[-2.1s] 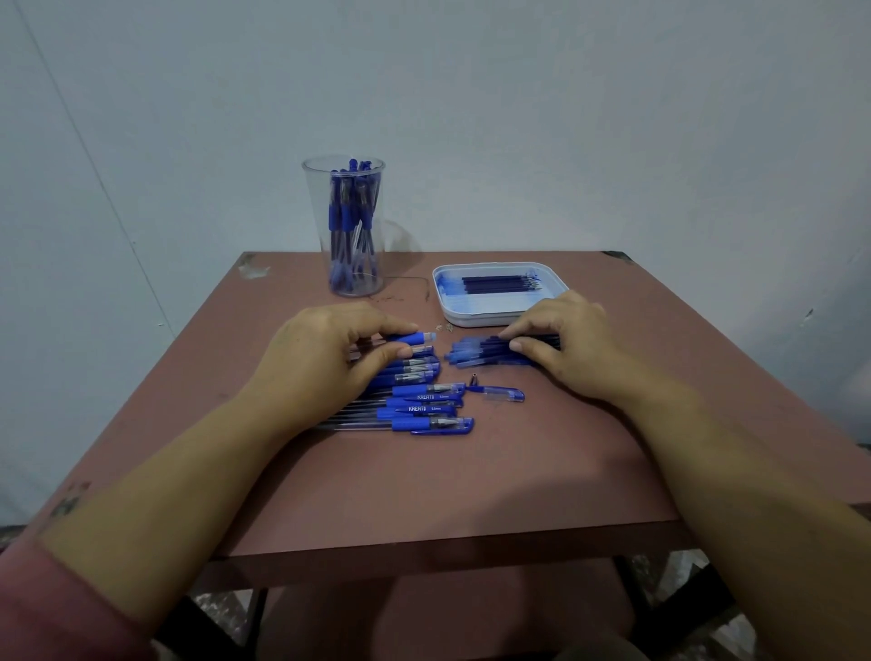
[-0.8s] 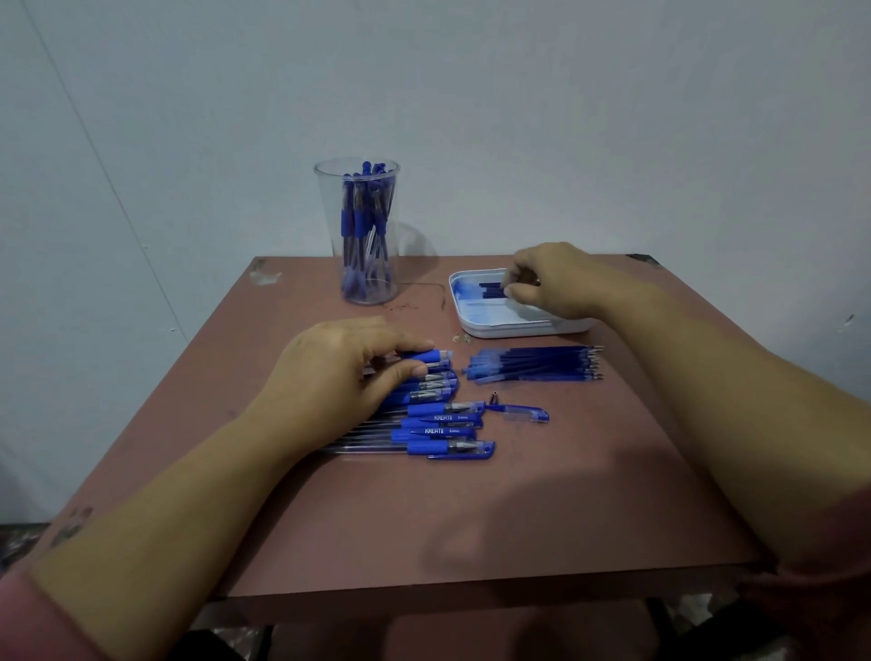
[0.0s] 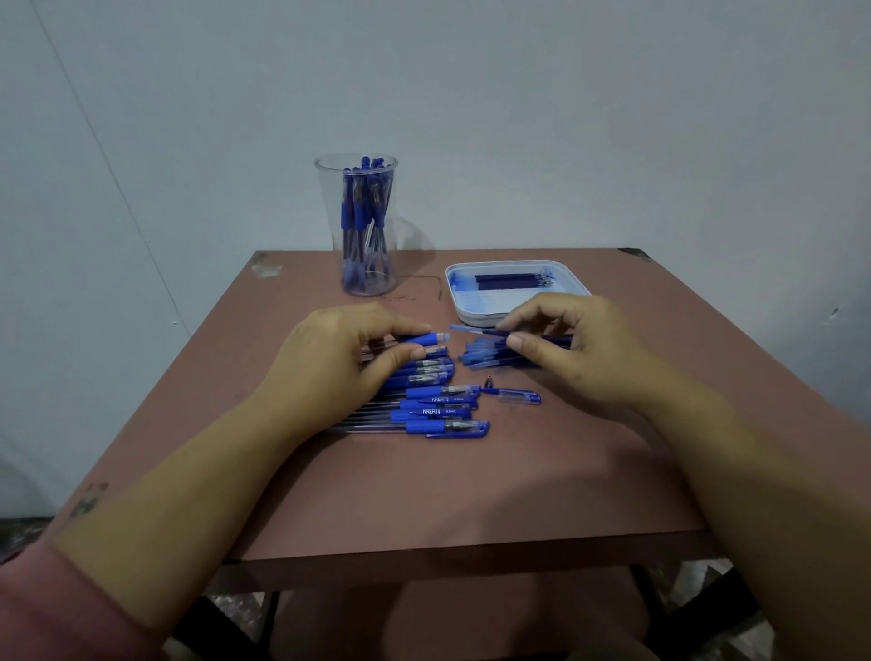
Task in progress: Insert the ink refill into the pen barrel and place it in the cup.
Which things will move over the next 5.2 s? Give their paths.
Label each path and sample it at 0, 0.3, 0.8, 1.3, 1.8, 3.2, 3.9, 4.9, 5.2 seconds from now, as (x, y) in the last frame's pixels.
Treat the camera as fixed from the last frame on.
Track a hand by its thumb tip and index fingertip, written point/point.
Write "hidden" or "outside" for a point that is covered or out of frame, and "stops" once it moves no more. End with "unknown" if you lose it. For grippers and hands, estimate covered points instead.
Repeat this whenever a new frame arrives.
blue-grip pen barrel: (416, 339) (416, 339) (418, 337) (420, 348) (423, 349) stops
blue ink refill: (498, 333) (495, 338) (488, 346) (492, 345) (474, 344) (465, 344) hidden hidden hidden
silver cone pen tip: (489, 383) (489, 383) (489, 383) (489, 383) (489, 383) (489, 361) (478, 349) (470, 344) (470, 345)
left hand: (419, 345)/(428, 323) (417, 344)/(427, 321) (420, 344)/(428, 319) (421, 350)/(431, 331) (425, 351)/(432, 330) (427, 351)/(436, 330) stops
right hand: (510, 340)/(501, 332) (507, 345)/(499, 339) (501, 363)/(493, 350) (498, 344)/(484, 340) (489, 344)/(481, 337) (489, 360)/(487, 364) (474, 356)/(470, 347) (466, 354)/(456, 315) (467, 348)/(464, 338)

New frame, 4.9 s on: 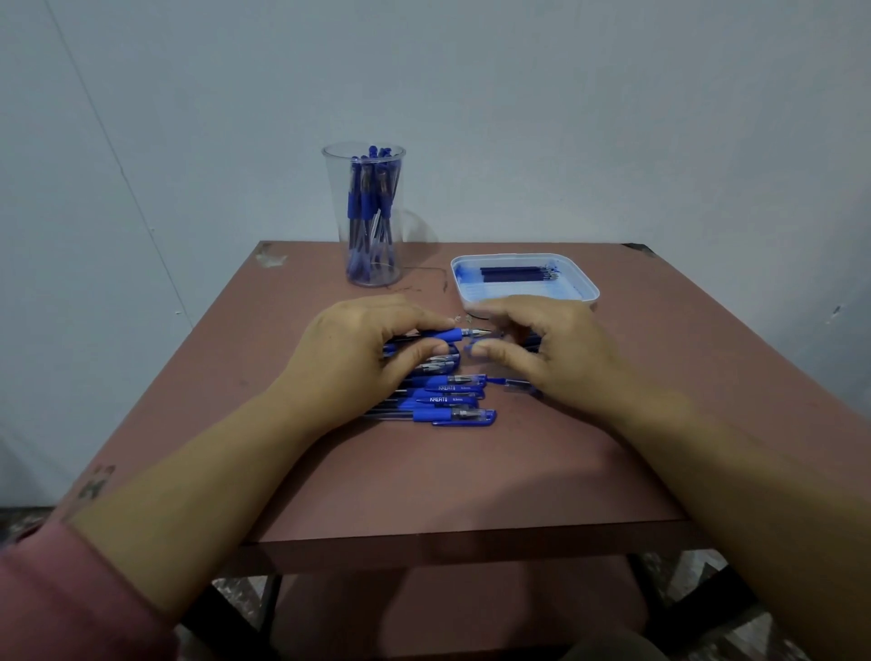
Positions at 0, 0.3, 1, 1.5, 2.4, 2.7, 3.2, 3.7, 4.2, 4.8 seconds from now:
blue-grip pen barrel: (438, 335) (438, 339) (439, 337) (439, 341) (438, 335) (439, 336) (450, 342) (453, 340) (473, 253) (418, 118)
clear pen cap with blue clip: (514, 384) (514, 384) (514, 384) (514, 384) (516, 383) (518, 336) (486, 338) (486, 337) (530, 208) (456, 88)
left hand: (442, 337)/(449, 318) (441, 339)/(449, 320) (442, 339)/(451, 320) (446, 342)/(453, 323) (439, 341)/(444, 318) (437, 342)/(444, 321) (448, 347)/(453, 328) (444, 341)/(446, 324) (423, 384)/(407, 317) (422, 397)/(415, 325)
right hand: (474, 343)/(464, 305) (475, 337)/(472, 327) (473, 343)/(469, 318) (473, 341)/(474, 334) (510, 395)/(519, 383) (513, 349)/(519, 342) (477, 347)/(475, 329) (468, 341)/(469, 333) (511, 216)/(508, 198) (446, 98)/(466, 78)

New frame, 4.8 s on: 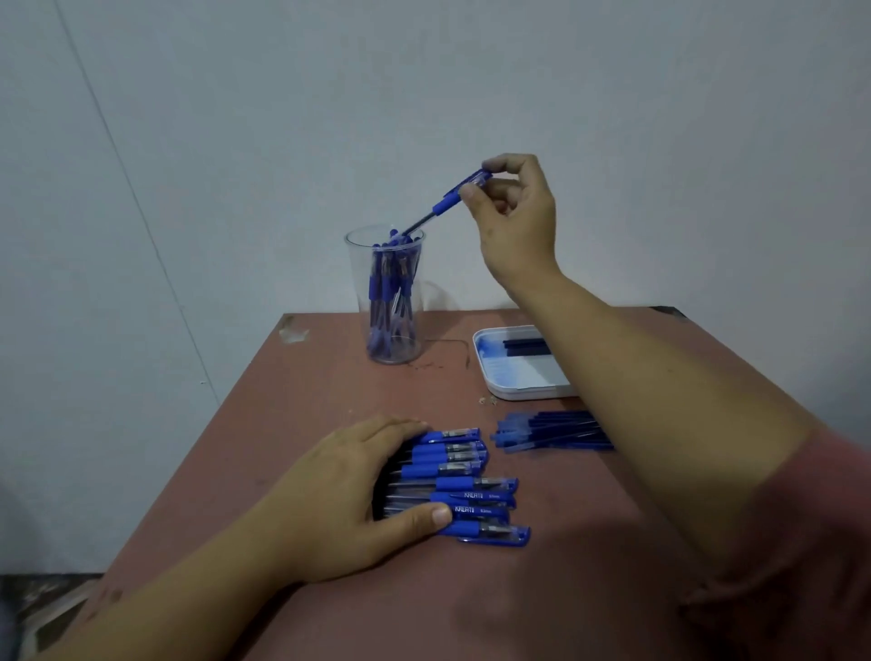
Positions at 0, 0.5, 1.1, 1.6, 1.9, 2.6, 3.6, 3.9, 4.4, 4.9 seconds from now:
blue-grip pen barrel: (438, 209) (399, 281) hidden hidden hidden hidden hidden hidden hidden hidden
clear pen cap with blue clip: (475, 180) (405, 237) hidden hidden hidden hidden hidden hidden hidden hidden
blue-grip pen barrel: (429, 438) (429, 438) (429, 438) (429, 438) (431, 438) (469, 444) (435, 446) (431, 441) (445, 455) (453, 453)
clear pen cap with blue clip: (461, 435) (461, 435) (461, 435) (461, 435) (460, 435) (509, 436) (516, 439) (524, 455) (526, 462) (526, 462)
silver cone pen tip: hidden hidden hidden hidden hidden hidden (471, 433) (468, 432) (484, 444) (486, 447)
left hand: (447, 510)/(438, 417) (447, 511)/(439, 414) (447, 509)/(437, 419) (448, 510)/(435, 423) (446, 510)/(434, 420) (448, 442)/(483, 416) (422, 439)/(457, 412) (422, 437)/(443, 411) (437, 448)/(458, 421) (444, 446)/(465, 425)
right hand: (466, 188)/(485, 171) (414, 270)/(404, 227) (462, 355)/(451, 335) (469, 425)/(454, 418) (465, 425)/(457, 423) (512, 433)/(508, 422) (535, 437)/(534, 433) (543, 453)/(540, 447) (500, 455)/(486, 440) (490, 449)/(485, 438)

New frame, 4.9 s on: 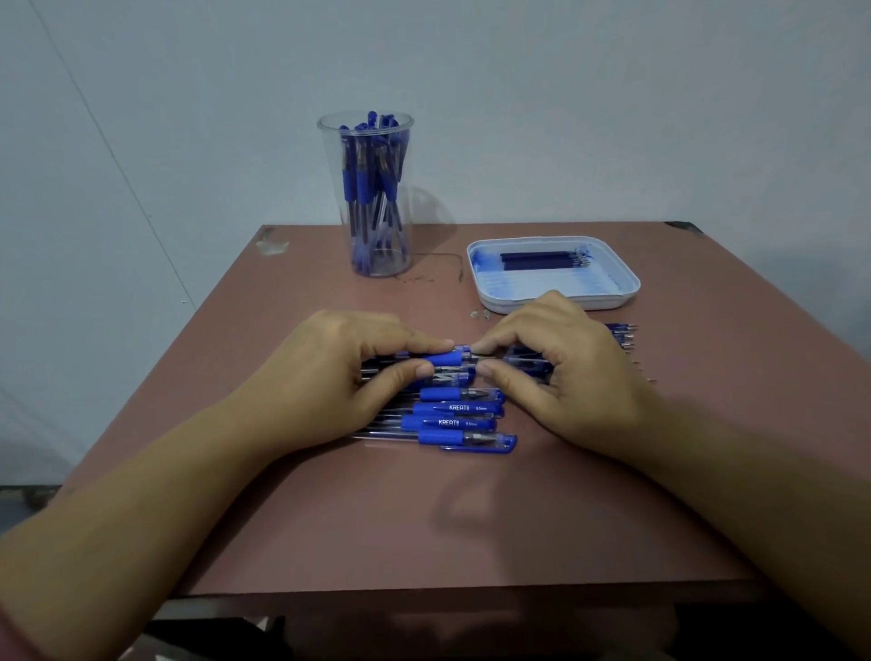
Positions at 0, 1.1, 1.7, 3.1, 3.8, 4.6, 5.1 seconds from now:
silver cone pen tip: (475, 357) (478, 354) (478, 353) (481, 353) (519, 364) (496, 375) (496, 375)
left hand: (428, 356)/(453, 335) (427, 356)/(451, 333) (428, 355)/(453, 334) (433, 353)/(455, 330) (418, 344)/(439, 323) (429, 352)/(450, 329) (423, 344)/(446, 327)
right hand: (479, 359)/(474, 348) (482, 353)/(475, 352) (483, 353)/(471, 347) (479, 357)/(468, 338) (529, 354)/(505, 355) (488, 352)/(469, 333) (505, 345)/(484, 331)

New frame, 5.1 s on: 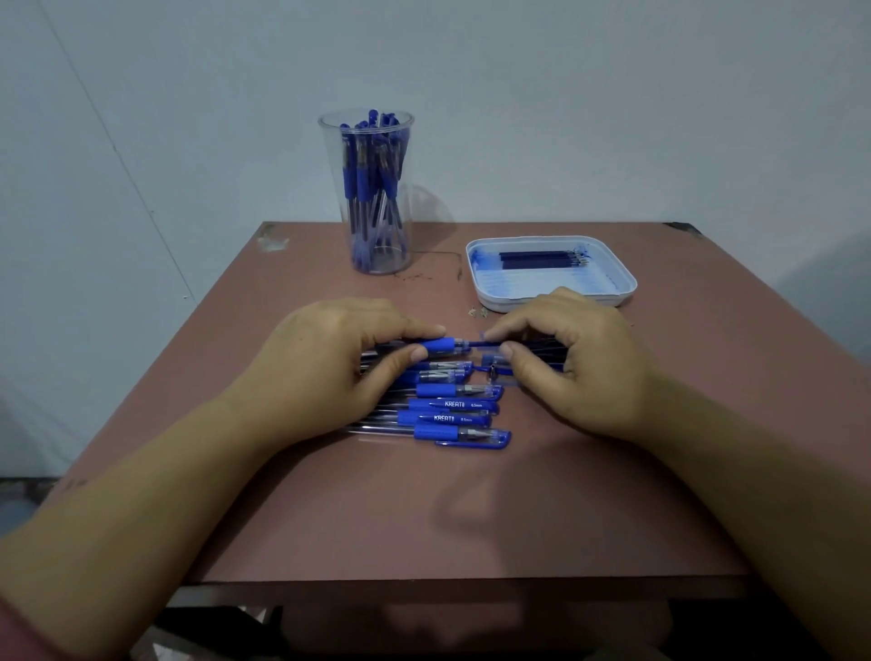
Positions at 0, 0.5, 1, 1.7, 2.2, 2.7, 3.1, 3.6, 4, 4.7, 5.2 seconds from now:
blue-grip pen barrel: (430, 345) (419, 327) (423, 330) (425, 332) (423, 331) (423, 331) (420, 330) (418, 325) (431, 347) (426, 332) (433, 337)
blue ink refill: (483, 343) (526, 318) (546, 328) (565, 328) (565, 328) hidden hidden hidden hidden hidden hidden
blue ink refill: hidden hidden hidden (526, 265) (526, 274) (520, 296) (514, 329) (498, 342) (489, 348) (494, 327) (473, 334)
left hand: (419, 341)/(443, 324) (397, 326)/(420, 312) (404, 334)/(427, 318) (409, 333)/(425, 322) (404, 334)/(426, 320) (409, 333)/(428, 321) (404, 332)/(426, 318) (402, 328)/(425, 313) (418, 343)/(443, 327) (411, 335)/(437, 315) (419, 336)/(441, 317)
right hand: (501, 343)/(480, 329) (554, 308)/(531, 307) (559, 319)/(545, 324) (534, 270)/(515, 256) (531, 270)/(528, 271) (533, 304)/(519, 298) (530, 340)/(516, 326) (513, 356)/(500, 338) (497, 345)/(474, 330) (519, 338)/(511, 320) (501, 339)/(475, 319)

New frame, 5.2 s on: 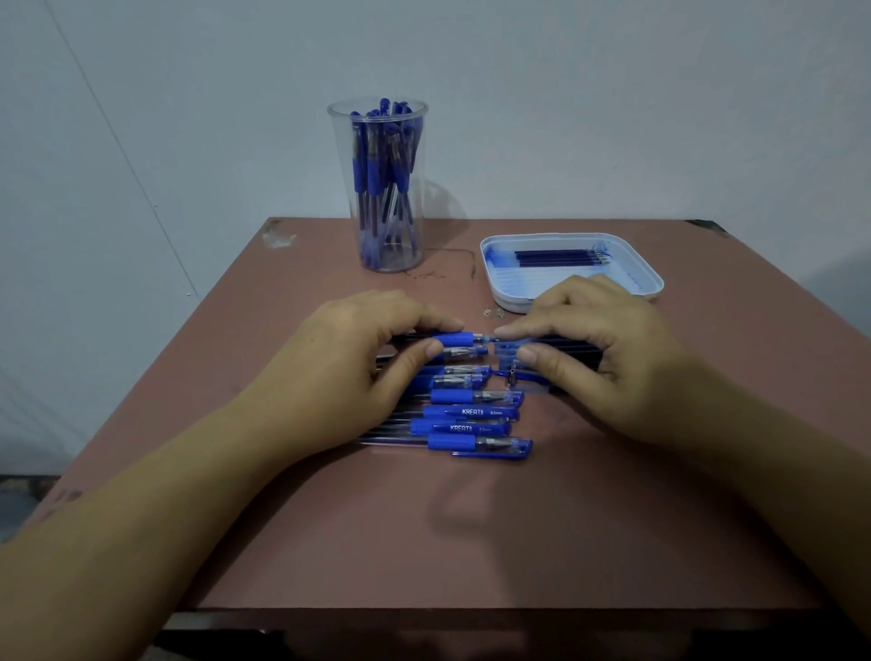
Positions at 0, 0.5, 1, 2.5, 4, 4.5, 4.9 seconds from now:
silver cone pen tip: (512, 376) (511, 372) (512, 330) (497, 332) (499, 330) (492, 325) (486, 326)
right hand: (524, 342)/(495, 320) (511, 372)/(500, 369) (520, 335)/(520, 330) (505, 333)/(504, 320) (504, 330)/(496, 316) (536, 348)/(518, 329) (528, 373)/(524, 367)

